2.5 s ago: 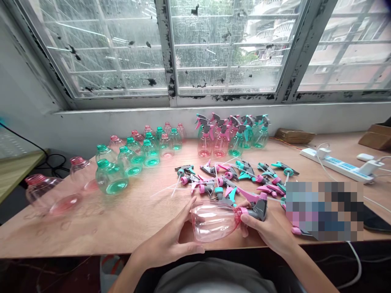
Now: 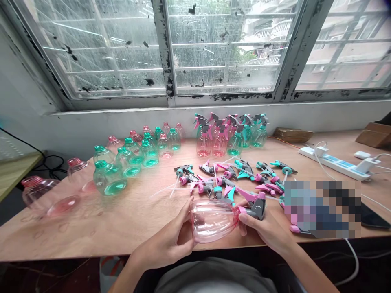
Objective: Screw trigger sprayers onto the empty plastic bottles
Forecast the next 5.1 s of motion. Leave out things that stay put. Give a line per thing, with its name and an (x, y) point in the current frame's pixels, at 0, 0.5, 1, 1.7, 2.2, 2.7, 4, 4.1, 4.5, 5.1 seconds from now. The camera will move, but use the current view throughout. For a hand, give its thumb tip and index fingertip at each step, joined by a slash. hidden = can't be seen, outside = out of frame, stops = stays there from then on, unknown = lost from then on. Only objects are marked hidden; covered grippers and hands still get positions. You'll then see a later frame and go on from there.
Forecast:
left hand: (196, 242)/(195, 193) (199, 246)/(196, 193) (198, 243)/(196, 192) (201, 250)/(196, 195) (200, 251)/(198, 196) (196, 243)/(197, 196) (195, 238)/(192, 193) (197, 242)/(192, 193) (198, 237)/(194, 191) (199, 243)/(193, 192)
right hand: (238, 213)/(237, 212) (238, 213)/(237, 213) (238, 214)/(237, 214) (241, 213)/(242, 222) (242, 213)/(241, 215) (239, 214)/(240, 219) (238, 216)/(237, 213) stops

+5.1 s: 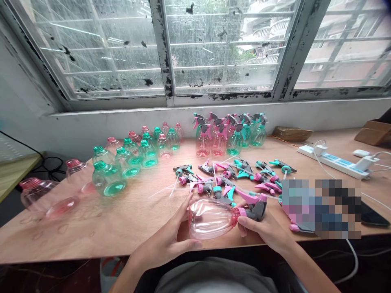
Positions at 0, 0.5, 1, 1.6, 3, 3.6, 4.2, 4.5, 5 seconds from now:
left hand: (198, 243)/(192, 192) (199, 242)/(190, 191) (200, 241)/(194, 193) (197, 236)/(192, 192) (199, 242)/(191, 191) (194, 233)/(192, 193) (199, 244)/(195, 194) (196, 240)/(195, 195) (197, 237)/(196, 194)

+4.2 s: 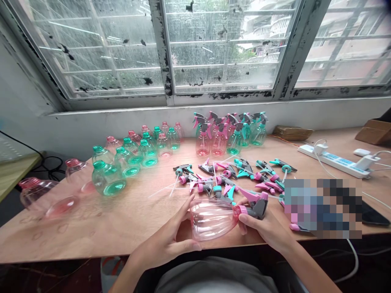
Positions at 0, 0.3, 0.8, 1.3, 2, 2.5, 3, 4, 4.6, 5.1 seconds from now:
left hand: (200, 244)/(195, 194) (196, 239)/(195, 194) (197, 236)/(196, 194) (200, 249)/(192, 192) (198, 236)/(194, 190) (192, 234)/(193, 190) (200, 245)/(191, 194) (199, 239)/(193, 194) (197, 241)/(194, 196) (200, 246)/(194, 195)

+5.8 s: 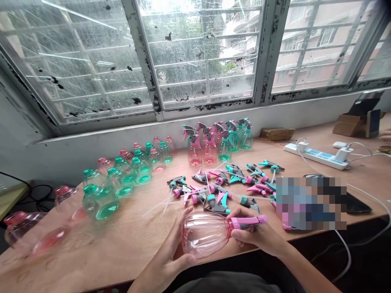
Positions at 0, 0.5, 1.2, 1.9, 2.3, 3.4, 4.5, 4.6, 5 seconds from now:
pink plastic bottle with pink and grey trigger sprayer: (210, 233) (211, 221) (208, 234) (208, 232) (242, 166) (240, 147) (235, 149) stops
left hand: (193, 254)/(190, 209) (192, 253)/(181, 205) (189, 248)/(188, 210) (195, 256)/(189, 212) (189, 250)/(195, 215) (198, 257)/(205, 227) (198, 255)/(202, 226) (198, 255)/(203, 226) (199, 256)/(205, 228)
right hand: (230, 236)/(230, 225) (231, 229)/(230, 221) (229, 240)/(226, 226) (228, 229)/(237, 241) (257, 152)/(264, 162) (237, 136)/(239, 134) (264, 184)/(262, 179) (267, 215)/(263, 211) (233, 233)/(226, 222)

